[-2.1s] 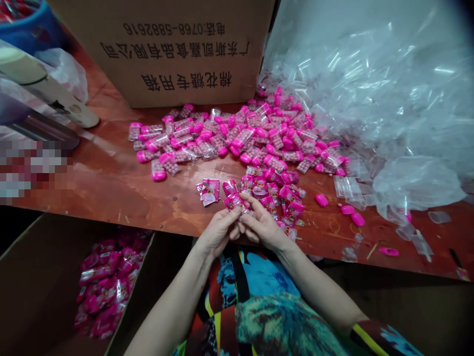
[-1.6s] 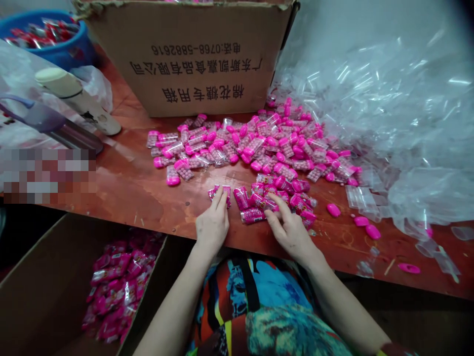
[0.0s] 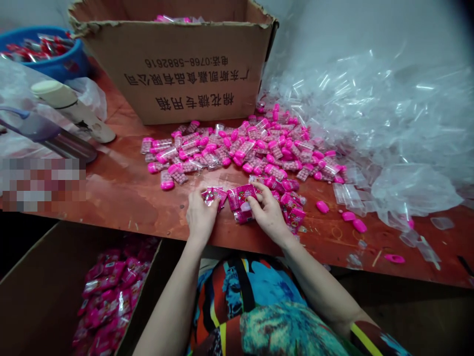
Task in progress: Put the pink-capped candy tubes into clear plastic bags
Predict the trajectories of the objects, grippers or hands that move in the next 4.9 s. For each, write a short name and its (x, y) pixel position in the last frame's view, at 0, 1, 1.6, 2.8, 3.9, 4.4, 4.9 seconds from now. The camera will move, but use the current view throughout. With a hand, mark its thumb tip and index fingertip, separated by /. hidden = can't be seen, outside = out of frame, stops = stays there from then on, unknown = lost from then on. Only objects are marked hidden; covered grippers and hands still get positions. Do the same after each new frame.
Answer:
pink printed plastic sleeve: (241, 197) (246, 196) (237, 195) (239, 196) (232, 192) stops
pink-capped candy tube: hidden (275, 170) (265, 186) (250, 201) (247, 204) stops
left hand: (216, 197)/(207, 191) (245, 193)/(239, 204) (236, 189)/(230, 198) (250, 198)/(247, 204) (243, 195)/(243, 213) (241, 196)/(244, 207) (241, 197)/(240, 207)
right hand: (249, 197)/(248, 184) (269, 176)/(263, 170) (264, 190)/(260, 191) (246, 209)/(241, 189) (247, 207)/(245, 192) (245, 210)/(243, 193) (245, 213)/(245, 194)

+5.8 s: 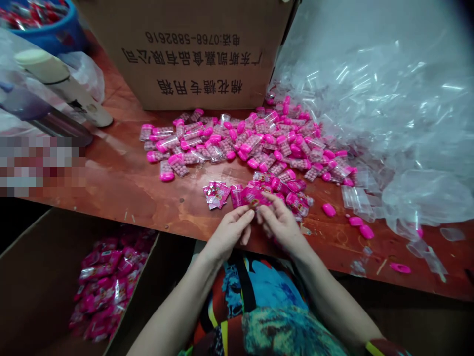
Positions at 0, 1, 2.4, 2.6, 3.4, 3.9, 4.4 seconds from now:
pink printed plastic sleeve: hidden (241, 197) (256, 203) (256, 203) (254, 202) (252, 199) (241, 192)
pink-capped candy tube: hidden hidden hidden hidden (313, 171) (296, 171) (278, 192)
right hand: (263, 204)/(261, 193) (247, 209)/(236, 191) (338, 185)/(332, 180) (351, 199)/(343, 193) (319, 172)/(324, 162) (292, 173)/(295, 164) (283, 180)/(272, 187)

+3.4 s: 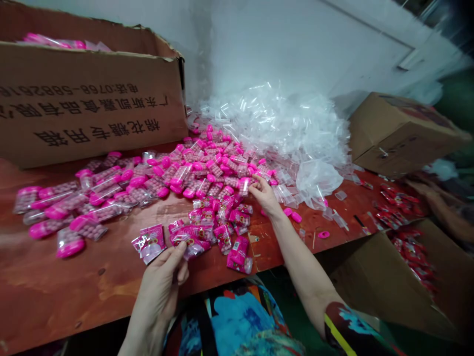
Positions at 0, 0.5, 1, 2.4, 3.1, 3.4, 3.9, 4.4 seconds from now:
pink printed plastic sleeve: (188, 242) (187, 239) (175, 236) (174, 240) (170, 239) (170, 243) (180, 245) (195, 253)
pink-capped candy tube: (245, 186) (232, 190) (212, 221) (193, 249) (191, 252) (191, 247) (190, 247) (195, 253)
left hand: (192, 240)/(185, 257) (187, 240)/(181, 255) (171, 237)/(169, 247) (163, 240)/(169, 252) (169, 242)/(175, 262) (180, 245)/(183, 265) (184, 253)/(189, 271) (161, 254)/(177, 260)
right hand: (249, 186)/(251, 176) (228, 194)/(229, 184) (208, 210)/(203, 219) (189, 246)/(186, 236) (184, 250)/(186, 235) (184, 262)/(184, 235) (185, 259)/(185, 236) (203, 238)/(207, 213)

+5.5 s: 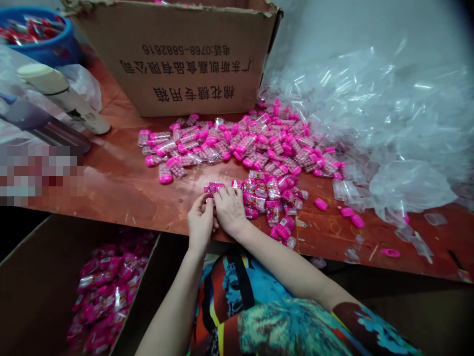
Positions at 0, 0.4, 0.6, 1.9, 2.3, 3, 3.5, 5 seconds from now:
pink printed plastic sleeve: (214, 190) (217, 193) (226, 207) (237, 197) (239, 199) (233, 200) (229, 200) (228, 199)
pink-capped candy tube: hidden hidden hidden hidden (282, 164) (284, 166) (252, 214) (241, 213)
left hand: (215, 198)/(212, 193) (212, 200)/(215, 213) (228, 207)/(228, 216) (240, 199)/(233, 205) (242, 201)/(235, 209) (233, 198)/(227, 204) (224, 196)/(222, 203) (237, 201)/(235, 213)
right hand: (214, 200)/(216, 199) (219, 209)/(215, 204) (235, 210)/(232, 201) (287, 164)/(289, 170) (277, 163)/(283, 166) (276, 172)/(282, 157) (255, 202)/(240, 201) (242, 220)/(240, 198)

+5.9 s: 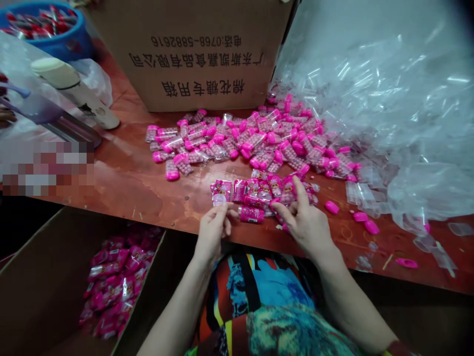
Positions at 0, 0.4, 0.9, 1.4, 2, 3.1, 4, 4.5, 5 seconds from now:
pink printed plastic sleeve: (221, 192) (221, 192) (221, 194) (249, 191) (255, 198) (231, 200) (233, 199) (233, 195) (247, 201)
pink-capped candy tube: hidden hidden hidden hidden hidden (266, 210) (247, 215) (248, 212) (252, 207)
left hand: (231, 202)/(236, 206) (214, 199)/(217, 204) (221, 201)/(220, 208) (259, 198)/(252, 209) (257, 195)/(245, 203) (228, 198)/(221, 205) (242, 202)/(241, 214) (243, 201)/(244, 215) (253, 209)/(251, 218)
right hand: (275, 205)/(290, 180) (221, 198)/(223, 185) (228, 207)/(220, 197) (259, 198)/(251, 186) (305, 163)/(308, 166) (262, 199)/(258, 196) (248, 210)/(246, 196) (250, 220)/(248, 199) (251, 218)/(251, 195)

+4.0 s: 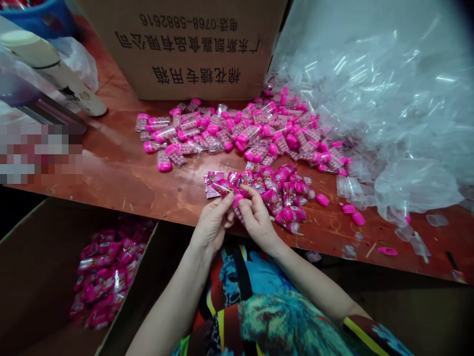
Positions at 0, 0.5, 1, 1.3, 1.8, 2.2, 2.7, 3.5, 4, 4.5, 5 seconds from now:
pink printed plastic sleeve: (226, 190) (226, 186) (240, 193) (242, 196) hidden hidden hidden hidden (246, 205) (246, 205) hidden
pink printed plastic sleeve: hidden hidden hidden (212, 184) (212, 184) (212, 184) (225, 192) (243, 183) (238, 186) (229, 182) (223, 183)
pink-capped candy tube: hidden hidden hidden hidden hidden hidden hidden hidden (256, 151) (261, 160) (242, 194)
left hand: (234, 192)/(234, 204) (236, 192)/(237, 206) (245, 199)/(244, 209) (251, 205)/(250, 222) (209, 190)/(215, 197) (203, 194)/(209, 201) (223, 195)/(222, 203) (245, 187)/(241, 198) (239, 187)/(234, 195) (227, 182)/(219, 192) (220, 181)/(216, 191)
right hand: (240, 201)/(239, 188) (243, 210)/(241, 190) (243, 208)/(244, 186) (247, 206)/(243, 191) (236, 189)/(239, 170) (216, 192)/(213, 183) (232, 201)/(231, 184) (256, 182)/(245, 175) (265, 151)/(259, 148) (261, 166)/(264, 165) (244, 193)/(244, 195)

